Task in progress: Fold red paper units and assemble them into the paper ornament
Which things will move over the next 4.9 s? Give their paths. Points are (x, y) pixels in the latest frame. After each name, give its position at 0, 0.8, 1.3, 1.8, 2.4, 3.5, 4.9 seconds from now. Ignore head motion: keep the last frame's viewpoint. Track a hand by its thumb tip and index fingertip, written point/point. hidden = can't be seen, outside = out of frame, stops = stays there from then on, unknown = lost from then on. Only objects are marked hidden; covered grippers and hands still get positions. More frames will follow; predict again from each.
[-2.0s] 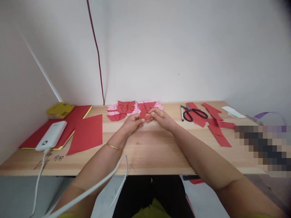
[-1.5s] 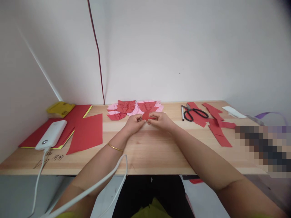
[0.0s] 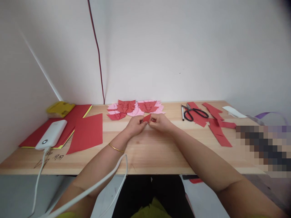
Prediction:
left hand: (147, 122)/(146, 125) (146, 122)/(146, 124) (141, 118)/(139, 121) (148, 120)/(145, 122) (146, 120)/(142, 123) (145, 122)/(145, 122) (148, 119)/(148, 121)
right hand: (151, 123)/(152, 124) (151, 124)/(150, 126) (159, 115)/(158, 116) (147, 118)/(150, 120) (148, 119)/(151, 122) (148, 122)/(148, 120) (151, 118)/(149, 115)

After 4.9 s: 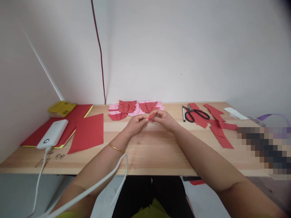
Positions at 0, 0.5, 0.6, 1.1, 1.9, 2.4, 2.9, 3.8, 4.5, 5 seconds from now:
right hand: (152, 118)/(150, 116) (151, 118)/(149, 119) (151, 117)/(149, 119) (149, 118)/(149, 118) (149, 118)/(149, 118) (150, 119)/(149, 117) (150, 119)/(149, 118) (153, 111)/(152, 120) (149, 117)/(151, 120) (149, 117)/(150, 119)

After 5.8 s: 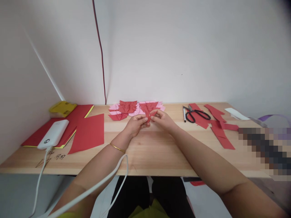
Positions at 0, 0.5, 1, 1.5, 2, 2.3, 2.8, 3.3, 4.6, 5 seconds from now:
left hand: (149, 119)/(148, 119) (150, 121)/(149, 121) (149, 119)/(147, 120) (150, 120)/(147, 121) (149, 119)/(146, 120) (149, 118)/(147, 119) (149, 116)/(148, 117) (145, 113)/(146, 117) (148, 118)/(144, 120) (149, 118)/(146, 120)
right hand: (150, 117)/(151, 115) (150, 119)/(150, 118) (149, 118)/(150, 118) (149, 118)/(151, 120) (149, 119)/(154, 121) (149, 120)/(155, 122) (150, 120)/(155, 122) (149, 120)/(151, 121) (148, 121)/(147, 123) (148, 122)/(148, 125)

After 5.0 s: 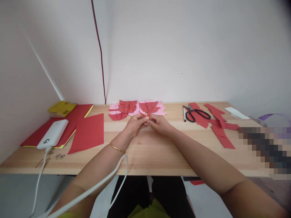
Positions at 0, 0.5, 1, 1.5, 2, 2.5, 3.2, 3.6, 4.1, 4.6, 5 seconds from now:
left hand: (149, 118)/(146, 120) (149, 119)/(147, 121) (148, 119)/(144, 120) (148, 117)/(144, 118) (150, 120)/(148, 121) (150, 121)/(148, 123) (151, 121)/(148, 125) (151, 122)/(149, 125) (151, 121)/(150, 123) stops
right hand: (148, 122)/(148, 124) (146, 123)/(145, 125) (145, 123)/(146, 126) (148, 120)/(149, 121) (148, 117)/(150, 118) (148, 118)/(149, 118) (148, 119)/(149, 117) (148, 119)/(152, 120) (149, 117)/(152, 119) (150, 115)/(151, 120) (149, 116)/(150, 118)

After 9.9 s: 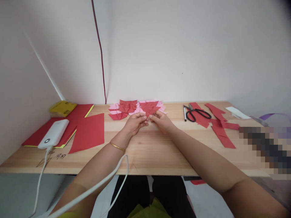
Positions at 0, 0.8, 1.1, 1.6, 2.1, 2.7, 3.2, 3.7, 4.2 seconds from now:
left hand: (148, 118)/(146, 117) (150, 118)/(147, 120) (150, 119)/(147, 120) (150, 120)/(148, 121) (151, 120)/(148, 123) (151, 121)/(148, 123) (150, 120)/(147, 123) (150, 119)/(147, 121) (149, 119)/(147, 120)

